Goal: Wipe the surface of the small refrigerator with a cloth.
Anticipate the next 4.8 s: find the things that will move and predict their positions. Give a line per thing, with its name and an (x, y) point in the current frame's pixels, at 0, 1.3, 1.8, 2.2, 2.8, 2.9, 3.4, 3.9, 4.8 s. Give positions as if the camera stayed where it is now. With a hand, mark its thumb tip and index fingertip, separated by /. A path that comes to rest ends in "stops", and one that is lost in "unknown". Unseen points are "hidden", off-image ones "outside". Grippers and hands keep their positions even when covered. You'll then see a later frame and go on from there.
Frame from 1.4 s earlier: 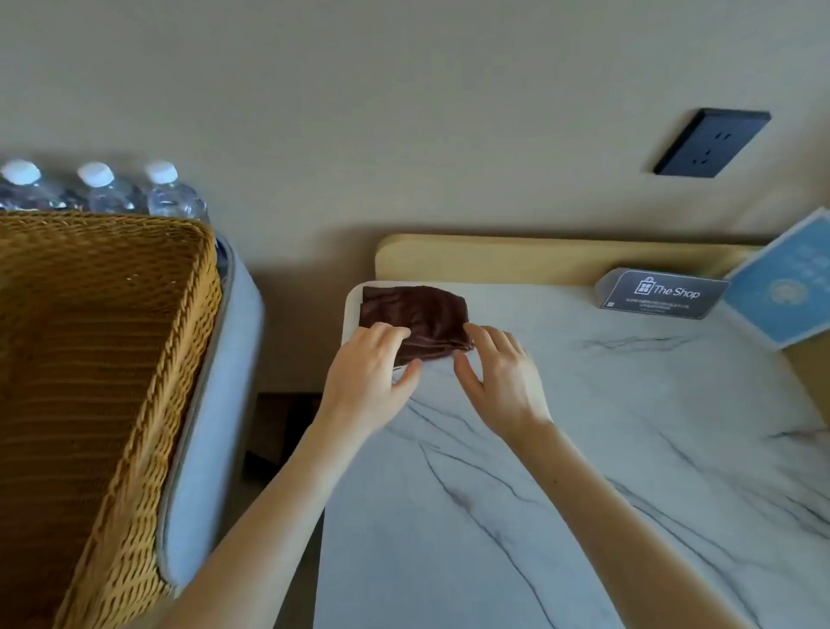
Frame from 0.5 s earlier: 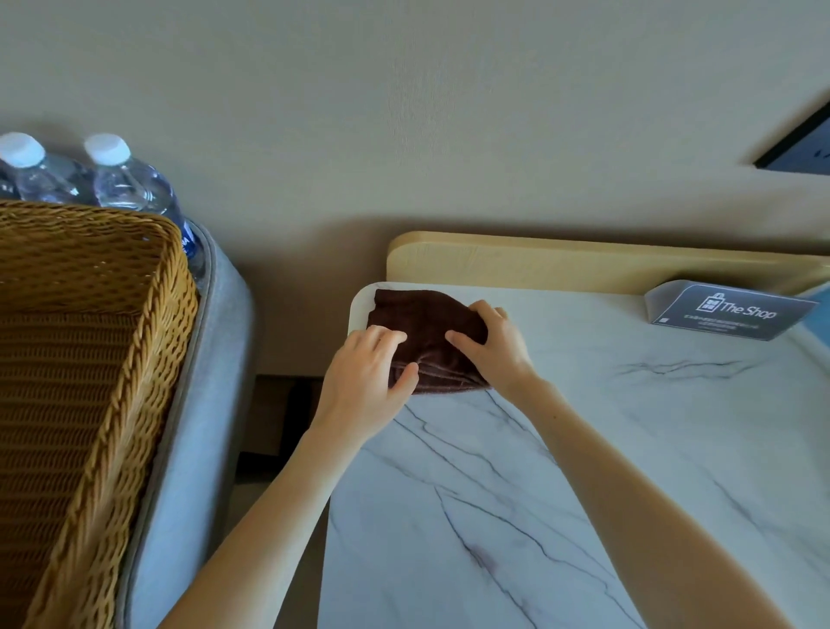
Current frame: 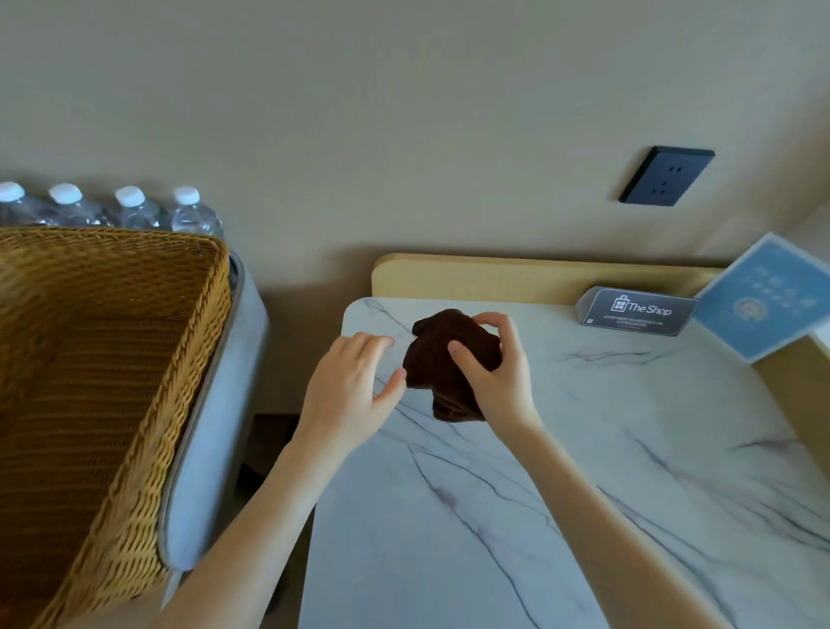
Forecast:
dark brown cloth: (447, 362) outside hidden hidden outside outside outside outside (570, 625)
left hand: (399, 369)/(389, 349) outside unknown
right hand: (455, 343)/(471, 323) outside unknown

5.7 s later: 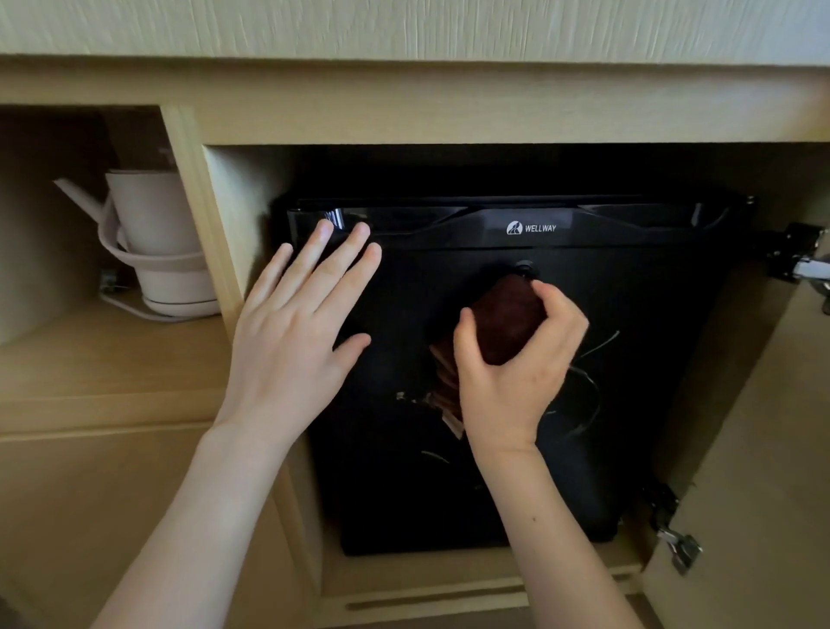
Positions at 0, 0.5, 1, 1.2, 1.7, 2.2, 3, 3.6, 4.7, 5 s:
dark brown cloth: (490, 335) (452, 345) (440, 396) (438, 361) (444, 349) (427, 369) (425, 369) (419, 326) (561, 316) (597, 318)
left hand: (360, 330)/(364, 239) (367, 339)/(367, 239) (372, 343)/(365, 247) (356, 350)/(355, 265) (352, 374)/(346, 295) (348, 373)/(346, 295) (329, 377)/(326, 290) (325, 375)/(310, 284) (393, 352)/(398, 267) (438, 360)/(450, 275)
right hand: (473, 310)/(534, 284) (425, 335)/(460, 290) (420, 391)/(443, 353) (417, 340)/(456, 310) (427, 328)/(470, 295) (405, 351)/(443, 315) (401, 353)/(438, 319) (402, 302)/(447, 279) (561, 276)/(616, 262) (588, 283)/(639, 259)

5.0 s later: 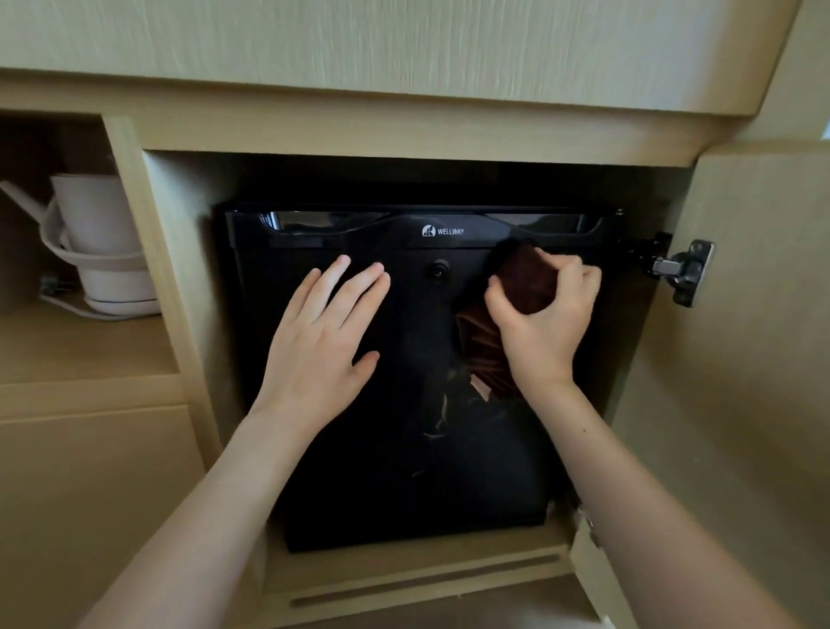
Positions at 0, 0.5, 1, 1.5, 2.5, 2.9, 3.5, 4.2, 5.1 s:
dark brown cloth: (503, 309) (531, 314) (549, 306) (539, 377) (488, 359) (465, 381) (443, 375) (449, 387) (464, 361)
left hand: (369, 349)/(376, 271) (375, 350)/(380, 272) (383, 349)/(387, 270) (385, 348)/(387, 271) (368, 366)/(373, 303) (361, 371)/(368, 309) (358, 376)/(364, 314) (359, 375)/(365, 313) (389, 364)/(398, 295)
right hand: (494, 279)/(534, 258) (524, 278)/(567, 263) (560, 263)/(602, 259) (558, 329)/(596, 333) (474, 337)/(510, 319) (444, 370)/(470, 342) (427, 360)/(458, 338) (438, 359)/(474, 347) (457, 329)/(496, 322)

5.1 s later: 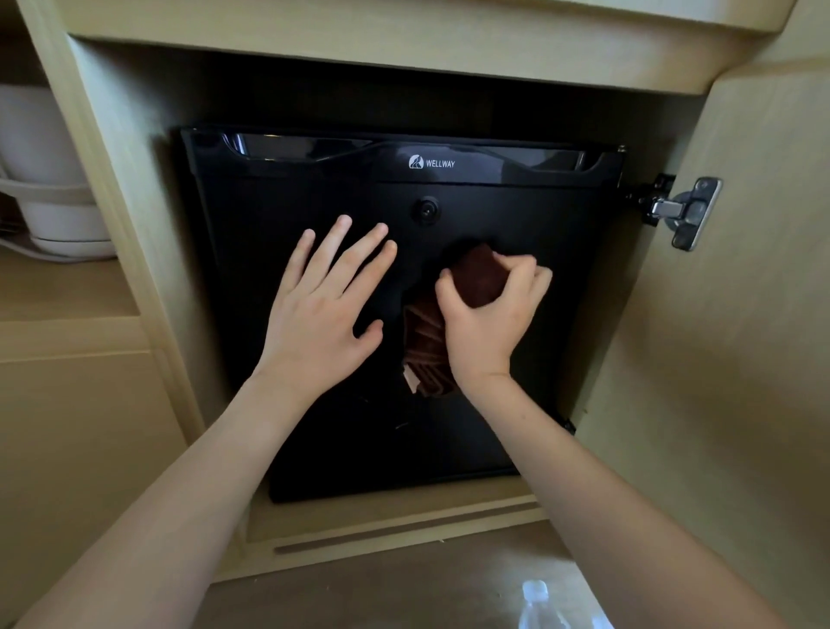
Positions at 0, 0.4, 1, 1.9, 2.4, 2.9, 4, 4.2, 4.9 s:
dark brown cloth: (451, 309) (470, 311) (499, 339) (503, 366) (504, 338) (495, 337) (434, 324) (425, 369) (384, 359)
left hand: (372, 312)/(381, 236) (381, 314)/(389, 236) (385, 313)/(391, 238) (387, 314)/(389, 240) (386, 315)/(386, 243) (385, 317)/(385, 247) (343, 334)/(340, 272) (341, 334)/(339, 271) (314, 352)/(316, 292)
right hand: (445, 276)/(486, 268) (471, 272)/(511, 265) (500, 303)/(536, 295) (527, 320)/(556, 329) (523, 297)/(555, 304) (525, 290)/(553, 302) (425, 297)/(460, 285) (409, 336)/(443, 324) (390, 321)/(425, 316)

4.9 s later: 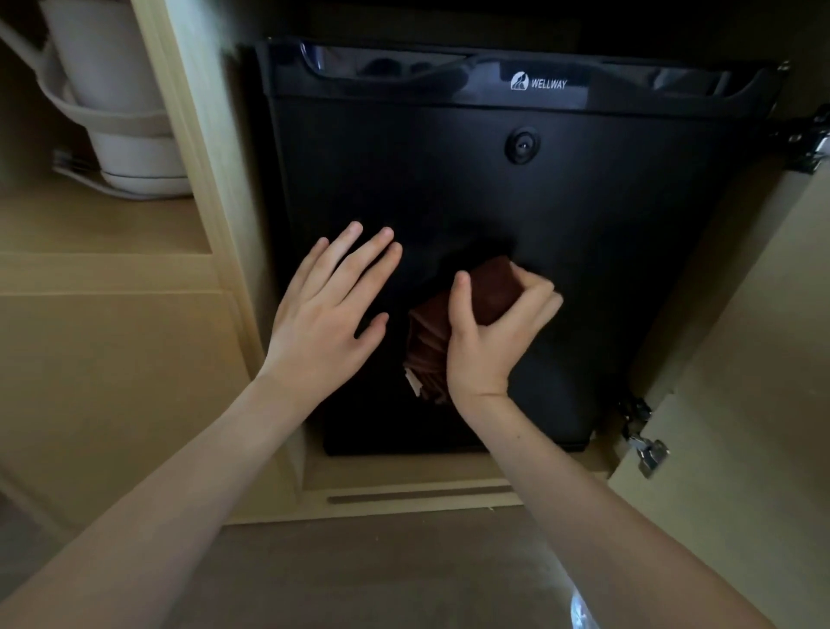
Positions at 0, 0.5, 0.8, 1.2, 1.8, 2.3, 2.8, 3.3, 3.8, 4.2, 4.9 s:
dark brown cloth: (454, 318) (441, 350) (457, 396) (474, 404) (521, 340) (533, 342) (553, 353) (558, 374) (535, 344) (481, 329) (409, 402)
left hand: (380, 306)/(386, 240) (380, 307)/(384, 241) (380, 305)/(387, 240) (379, 310)/(386, 241) (415, 306)/(429, 229) (455, 302)/(472, 224) (464, 303)/(485, 226) (462, 304)/(485, 229) (442, 307)/(463, 245) (378, 298)/(398, 245) (356, 312)/(365, 254)
right hand: (464, 276)/(503, 274) (451, 310)/(487, 307) (470, 353)/(499, 355) (488, 364)/(519, 363) (544, 296)/(577, 300) (564, 293)/(594, 300) (577, 307)/(611, 310) (600, 332)/(623, 340) (576, 299)/(602, 311) (506, 277)/(537, 288) (421, 360)/(451, 363)

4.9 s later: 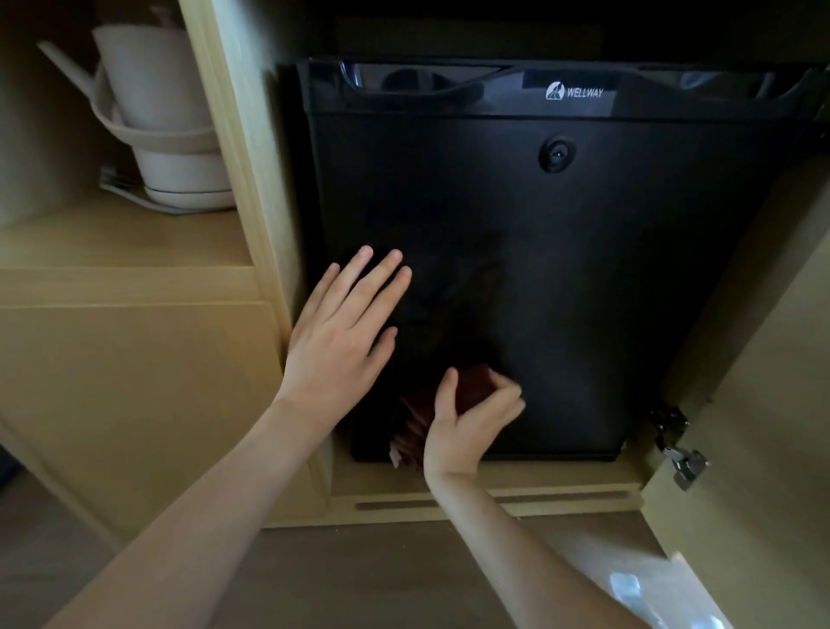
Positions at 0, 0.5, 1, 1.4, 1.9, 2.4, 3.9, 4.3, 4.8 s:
dark brown cloth: (438, 410) (433, 396) (415, 368) (404, 355) (397, 351) (400, 344) (388, 361) (371, 370) (362, 371)
left hand: (387, 321)/(397, 264) (384, 322)/(389, 265) (379, 315)/(375, 250) (374, 292)/(358, 226) (355, 265)/(349, 190) (336, 247)/(342, 171) (297, 279)/(267, 178) (295, 293)/(270, 203) (294, 293)/(270, 207)
right hand: (451, 367)/(480, 371) (437, 357)/(468, 361) (407, 332)/(444, 327) (409, 313)/(444, 318) (389, 308)/(425, 311) (389, 302)/(426, 302) (374, 324)/(411, 320) (355, 333)/(394, 326) (347, 336)/(383, 333)

